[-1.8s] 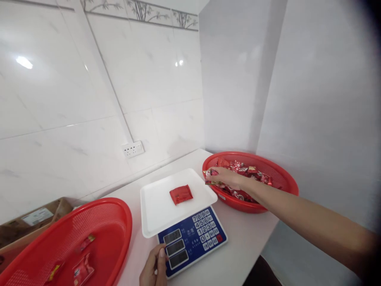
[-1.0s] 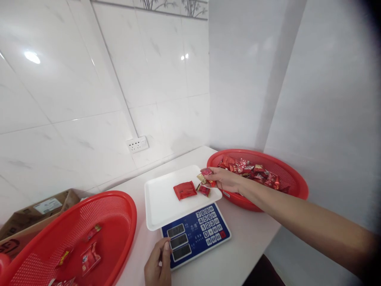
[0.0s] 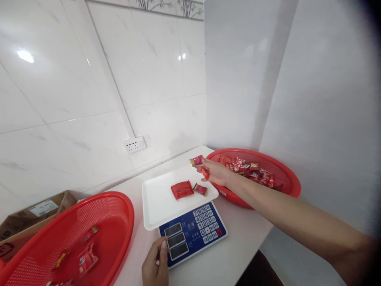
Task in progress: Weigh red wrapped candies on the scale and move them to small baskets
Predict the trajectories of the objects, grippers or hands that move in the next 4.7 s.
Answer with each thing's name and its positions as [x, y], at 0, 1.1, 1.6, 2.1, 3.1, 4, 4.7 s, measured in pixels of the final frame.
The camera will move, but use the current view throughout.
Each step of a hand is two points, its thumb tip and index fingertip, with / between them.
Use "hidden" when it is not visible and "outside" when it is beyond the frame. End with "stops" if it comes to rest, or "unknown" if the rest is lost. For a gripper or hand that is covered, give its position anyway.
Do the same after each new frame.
small orange-red candy: [204, 172] [198, 197] stops
small orange-red candy: hidden hidden hidden hidden [189, 184] [189, 199] [189, 199]
dark red printed packet: hidden hidden [236, 171] [212, 168] [174, 207] stops
red packet with white lettering: hidden hidden hidden hidden hidden [239, 238] [218, 279]

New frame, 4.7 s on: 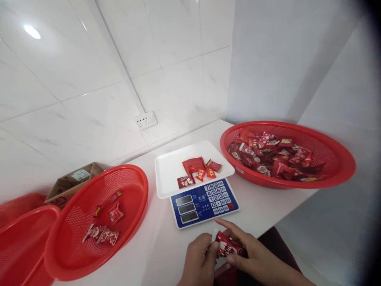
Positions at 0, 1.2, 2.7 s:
large plain red packet: [194, 165] [194, 165] [202, 162]
red packet with white lettering: [226, 245] [255, 222] [248, 218]
left hand: [217, 240]/[217, 259] [162, 190]/[162, 189] [210, 169]/[211, 165]
right hand: [225, 258]/[212, 226] [258, 215]/[251, 228] [253, 214]/[244, 218]

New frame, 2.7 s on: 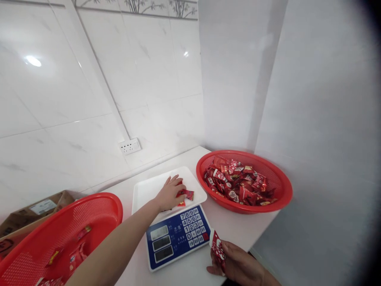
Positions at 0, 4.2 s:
large plain red packet: [180, 189] [158, 185]
gold-edged crimson candy: [189, 195] [171, 193]
small orange-red candy: [181, 203] [167, 201]
left hand: [186, 196]/[187, 192] [92, 209]/[91, 195]

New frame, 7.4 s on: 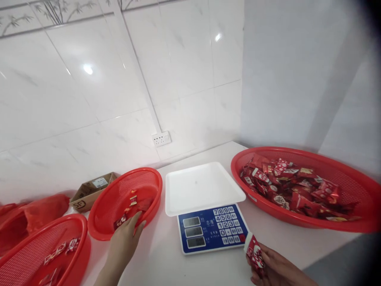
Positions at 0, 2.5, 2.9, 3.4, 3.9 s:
small red candy with white label: hidden hidden [190, 189] [179, 191] [181, 190]
red packet with round logo: hidden hidden [200, 201] [184, 201] [185, 200]
left hand: [141, 220]/[140, 212] [179, 220]/[179, 214] [189, 186]/[207, 187] [174, 187]/[183, 186] [175, 190]/[181, 186]

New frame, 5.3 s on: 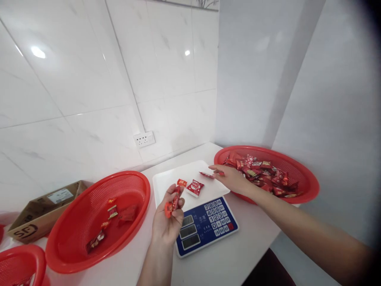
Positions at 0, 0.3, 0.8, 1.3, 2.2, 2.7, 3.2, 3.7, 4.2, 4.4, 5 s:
orange-red wrapped candy: [169, 209] [200, 227] [219, 228] [227, 216] [206, 207] [185, 195] [175, 191] [182, 192] [183, 185] [184, 184] [249, 223]
red packet with round logo: [176, 195] [200, 205] [214, 213] [212, 209] [194, 199] [173, 192] [165, 189] [169, 190] [170, 190] [160, 189] [178, 191]
small red and white candy: hidden hidden hidden [218, 228] [198, 218] [180, 209] [171, 205] [177, 204] [180, 203] [170, 196] [184, 194]
red packet with dark label: hidden hidden hidden hidden [252, 168] [233, 169] [203, 162] [204, 170] [200, 189] [198, 184] [254, 234]
left hand: [175, 194]/[173, 185] [203, 202]/[198, 194] [214, 209]/[218, 209] [218, 211]/[218, 208] [200, 202]/[199, 195] [178, 194]/[180, 188] [169, 190]/[170, 183] [178, 192]/[175, 189] [178, 192]/[175, 187] [169, 192]/[166, 187] [186, 191]/[182, 182]
right hand: [214, 175]/[207, 169] [206, 213]/[196, 197] [219, 238]/[210, 223] [227, 228]/[220, 212] [254, 163]/[249, 164] [233, 165]/[232, 164] [204, 159]/[201, 157] [203, 163]/[200, 163] [186, 190]/[191, 187] [187, 182]/[190, 178] [240, 216]/[235, 212]

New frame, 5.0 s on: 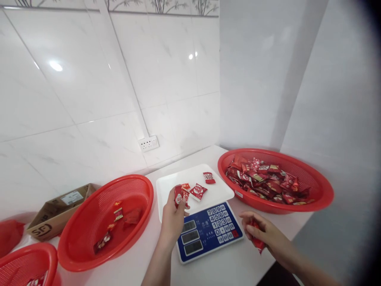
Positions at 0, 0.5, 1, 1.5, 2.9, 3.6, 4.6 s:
small red candy with white label: [209, 178] [209, 178] [209, 178] [209, 178] [210, 173] [193, 180] [193, 180]
orange-red wrapped candy: [252, 230] [250, 234] [263, 245] [262, 244] [265, 243] hidden hidden
red packet with round logo: [179, 195] [167, 190] [179, 186] [172, 193] [172, 193] hidden [180, 189]
red packet with dark label: [258, 242] [258, 248] [258, 235] stops
left hand: [187, 196]/[183, 186] [169, 192]/[169, 190] [177, 183]/[173, 175] [159, 231]/[147, 217] [219, 180]/[218, 179] [186, 189]/[181, 181] [180, 200]/[176, 184]
right hand: [243, 223]/[239, 218] [242, 229]/[238, 226] [254, 226]/[245, 222] [254, 225]/[245, 223] [255, 222]/[245, 221] [251, 217]/[241, 218] [253, 219]/[243, 218]

